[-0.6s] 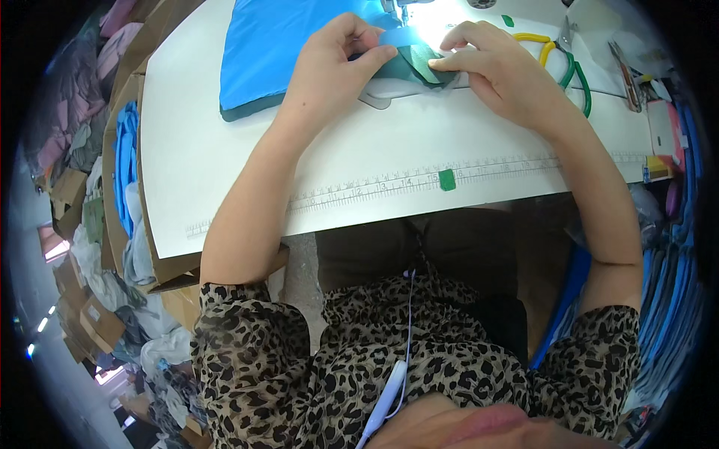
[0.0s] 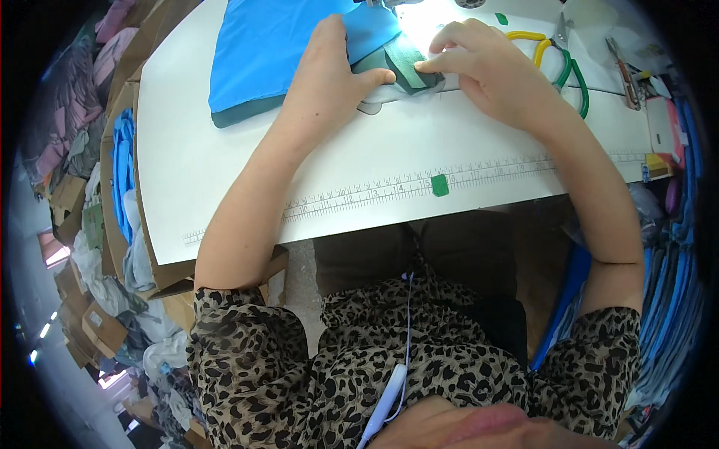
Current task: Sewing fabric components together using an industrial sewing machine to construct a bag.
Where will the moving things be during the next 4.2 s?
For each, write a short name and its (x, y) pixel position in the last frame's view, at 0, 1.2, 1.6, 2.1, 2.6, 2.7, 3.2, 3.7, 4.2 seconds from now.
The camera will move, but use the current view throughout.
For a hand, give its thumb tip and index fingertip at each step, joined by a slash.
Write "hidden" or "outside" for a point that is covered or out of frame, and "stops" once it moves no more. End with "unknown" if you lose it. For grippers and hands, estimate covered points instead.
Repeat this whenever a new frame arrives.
left hand: (388, 77)/(347, 41) (385, 76)/(409, 60) (382, 76)/(408, 62) (368, 57)/(392, 45) (392, 61)/(391, 46) (392, 61)/(389, 43) (390, 62)/(392, 54) (397, 67)/(398, 62) (397, 68)/(400, 61)
right hand: (464, 66)/(424, 64) (461, 70)/(438, 70) (463, 69)/(436, 70) (458, 61)/(429, 56) (462, 60)/(426, 54) (461, 60)/(425, 54) (454, 59)/(427, 52) (457, 52)/(427, 50) (458, 53)/(430, 55)

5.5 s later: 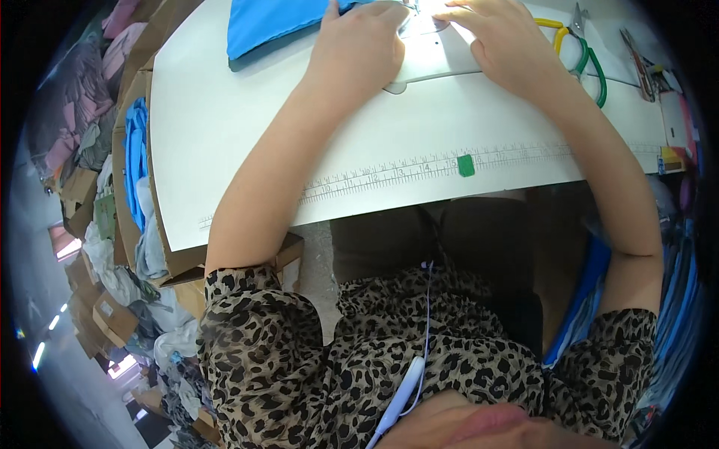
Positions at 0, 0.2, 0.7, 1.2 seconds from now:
blue and green fabric bag: (283, 16) (278, 19) (281, 18) (255, 79)
left hand: (386, 37)/(392, 19) (384, 32)/(390, 13) (378, 22)/(379, 0) (340, 108)/(333, 102)
right hand: (480, 41)/(450, 24) (478, 38)/(451, 22) (473, 28)/(459, 22) (449, 40)/(431, 23)

